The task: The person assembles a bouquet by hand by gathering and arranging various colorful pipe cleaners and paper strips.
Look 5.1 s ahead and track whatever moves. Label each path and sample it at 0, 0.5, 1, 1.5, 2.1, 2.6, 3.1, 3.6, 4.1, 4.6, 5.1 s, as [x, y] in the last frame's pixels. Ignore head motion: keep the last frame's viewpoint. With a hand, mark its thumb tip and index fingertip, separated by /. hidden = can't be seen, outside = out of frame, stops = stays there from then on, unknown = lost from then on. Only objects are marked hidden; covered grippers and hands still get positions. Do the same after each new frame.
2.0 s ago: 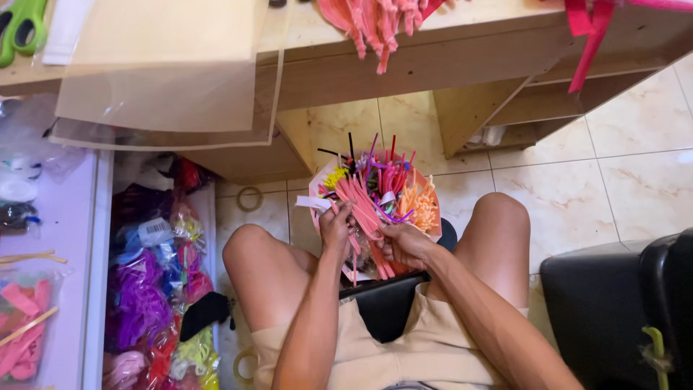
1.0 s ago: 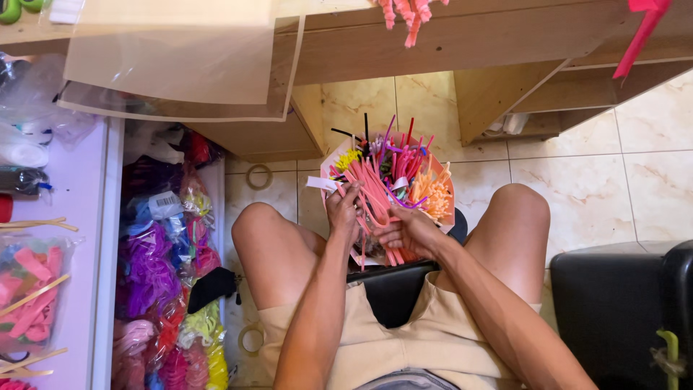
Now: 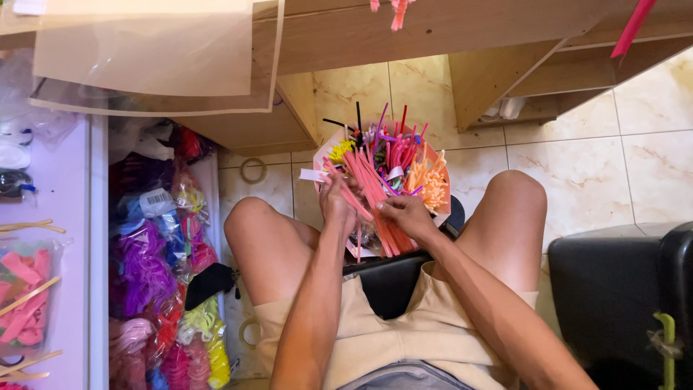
small bunch of pink pipe cleaners: [351, 196] [354, 210] [361, 205] [353, 203] [364, 199] [358, 203] [356, 201] [354, 198] [355, 201] [364, 195] [364, 194]
left hand: [334, 171]/[342, 176] [357, 183]/[357, 189] [360, 176]/[361, 187] [342, 176]/[348, 182] [380, 186]/[376, 193] [360, 175]/[357, 179] [352, 175]/[357, 172] [349, 178]/[354, 169] [351, 181]/[358, 170] [338, 178]/[358, 168] [341, 183]/[346, 166]
right hand: [379, 205]/[378, 203] [404, 214]/[405, 205] [381, 224]/[376, 223] [408, 181]/[402, 174] [378, 205]/[377, 197] [386, 198]/[384, 206] [384, 201]/[383, 199] [371, 216]/[371, 209] [367, 219]/[366, 212] [375, 206]/[375, 208] [379, 205]/[377, 207]

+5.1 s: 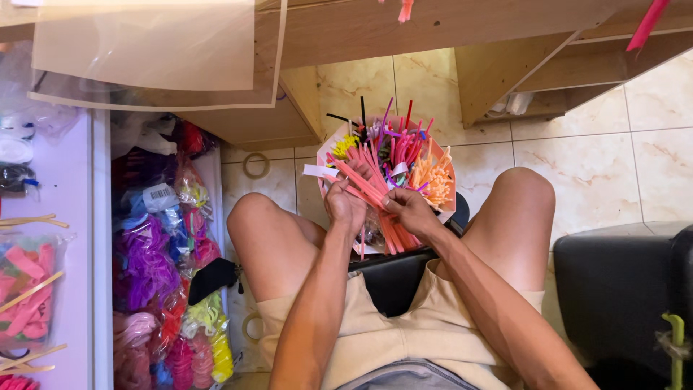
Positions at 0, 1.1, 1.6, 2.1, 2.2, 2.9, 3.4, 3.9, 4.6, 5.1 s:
small bunch of pink pipe cleaners: [368, 190] [391, 194] [391, 197] [388, 206] [388, 206] [388, 210] [407, 198] [394, 212] [387, 205] [390, 203]
left hand: [345, 178]/[350, 161] [386, 199]/[389, 187] [391, 194]/[391, 186] [391, 197]/[390, 182] [391, 196]/[390, 183] [385, 192]/[389, 181] [377, 194]/[380, 183] [386, 199]/[393, 184] [383, 193]/[383, 179] [385, 194]/[385, 181]
right hand: [384, 201]/[381, 203] [401, 194]/[399, 173] [397, 186]/[399, 175] [394, 191]/[399, 176] [392, 193]/[397, 179] [398, 185]/[398, 177] [449, 160]/[453, 152] [391, 192]/[397, 179] [386, 196]/[384, 185] [385, 200]/[386, 185]

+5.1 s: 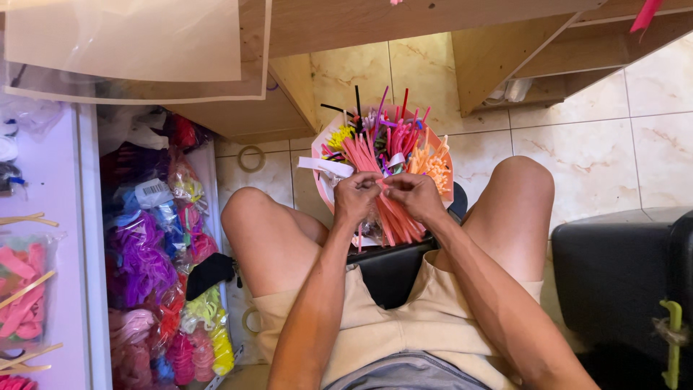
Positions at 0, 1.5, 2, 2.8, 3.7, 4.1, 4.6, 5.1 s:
small bunch of pink pipe cleaners: [387, 195] [356, 182] [377, 187] [369, 184] [397, 193] [398, 190] [393, 187] [386, 192]
left hand: [382, 186]/[382, 173] [341, 170]/[341, 165] [376, 177]/[379, 171] [360, 169]/[364, 163] [401, 198]/[404, 204] [396, 192]/[393, 199] [390, 188]/[389, 194] [383, 193]/[385, 200]
right hand: [382, 192]/[383, 177] [374, 199]/[369, 190] [383, 185]/[382, 177] [396, 174]/[390, 168] [415, 160]/[408, 170] [423, 157]/[415, 166] [417, 159]/[409, 165] [390, 192]/[385, 181]

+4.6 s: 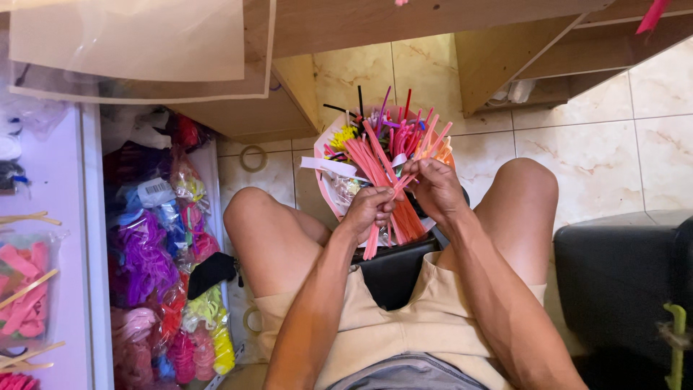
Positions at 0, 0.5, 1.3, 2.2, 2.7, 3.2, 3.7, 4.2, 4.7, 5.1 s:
small bunch of pink pipe cleaners: [397, 188] [390, 194] [394, 190] [395, 194] [385, 190] [381, 189] [385, 193] [381, 188] stops
left hand: [395, 190]/[393, 196] [387, 194]/[389, 202] [391, 192]/[387, 198] [394, 200]/[391, 197] [384, 189]/[384, 184] [389, 185]/[386, 182] [385, 193]/[381, 199] [381, 188]/[380, 190] [382, 188]/[380, 190] [379, 183]/[380, 183]
right hand: [421, 162]/[413, 167] [395, 194]/[390, 183] [396, 189]/[398, 193] [396, 190]/[396, 192] [396, 188]/[393, 185] [385, 195]/[380, 193] [397, 192]/[395, 194] [389, 192]/[394, 200] [390, 196]/[398, 205] [379, 195]/[387, 204]

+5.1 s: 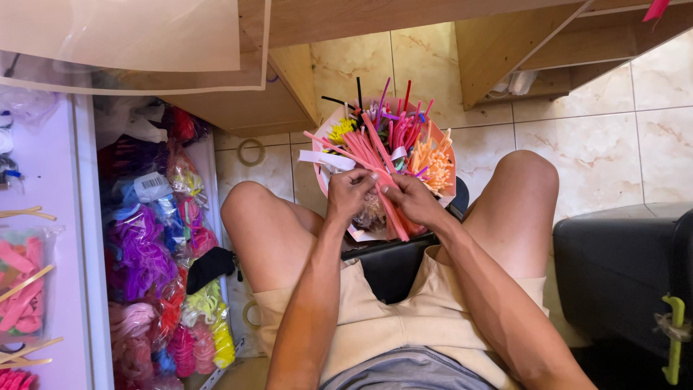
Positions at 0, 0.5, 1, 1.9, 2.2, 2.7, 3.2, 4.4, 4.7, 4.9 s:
small bunch of pink pipe cleaners: [379, 178] [383, 180] [380, 179] [366, 172] [369, 175] [373, 179] [362, 176] [380, 168] stops
left hand: [376, 175]/[377, 175] [376, 184]/[376, 174] [377, 177]/[378, 175] [362, 162]/[361, 165] [363, 163]/[361, 166] [370, 167]/[368, 168] [343, 159]/[344, 161] [379, 168]/[379, 177] [379, 167]/[378, 174] [377, 165]/[377, 171]
right hand: [376, 187]/[384, 196] [386, 188]/[387, 195] [377, 189]/[383, 195] [380, 191]/[384, 210] [377, 198]/[378, 210] [378, 211]/[378, 216] [380, 194]/[384, 206] [393, 186]/[399, 200] [387, 189]/[396, 205] [386, 186]/[386, 199]

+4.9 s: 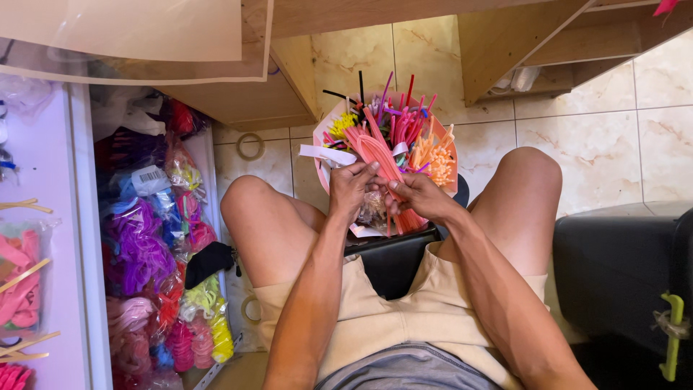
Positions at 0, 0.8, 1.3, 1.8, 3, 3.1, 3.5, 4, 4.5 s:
small bunch of pink pipe cleaners: [380, 161] [374, 171] [370, 167] [369, 175] [393, 185] [393, 185] [394, 188] [399, 184] [395, 180]
left hand: [378, 161]/[379, 167] [345, 152]/[349, 160] [344, 152]/[346, 161] [353, 156]/[352, 168] [393, 189]/[394, 182] [393, 190]/[394, 180] [392, 193]/[396, 191] [392, 189]/[394, 188] [386, 186]/[387, 187]
right hand: [387, 183]/[387, 195] [397, 178]/[398, 194] [400, 166]/[397, 186] [384, 177]/[382, 199] [397, 182]/[402, 195] [397, 182]/[401, 195] [398, 183]/[400, 197] [408, 181]/[406, 179] [404, 180]/[402, 176]

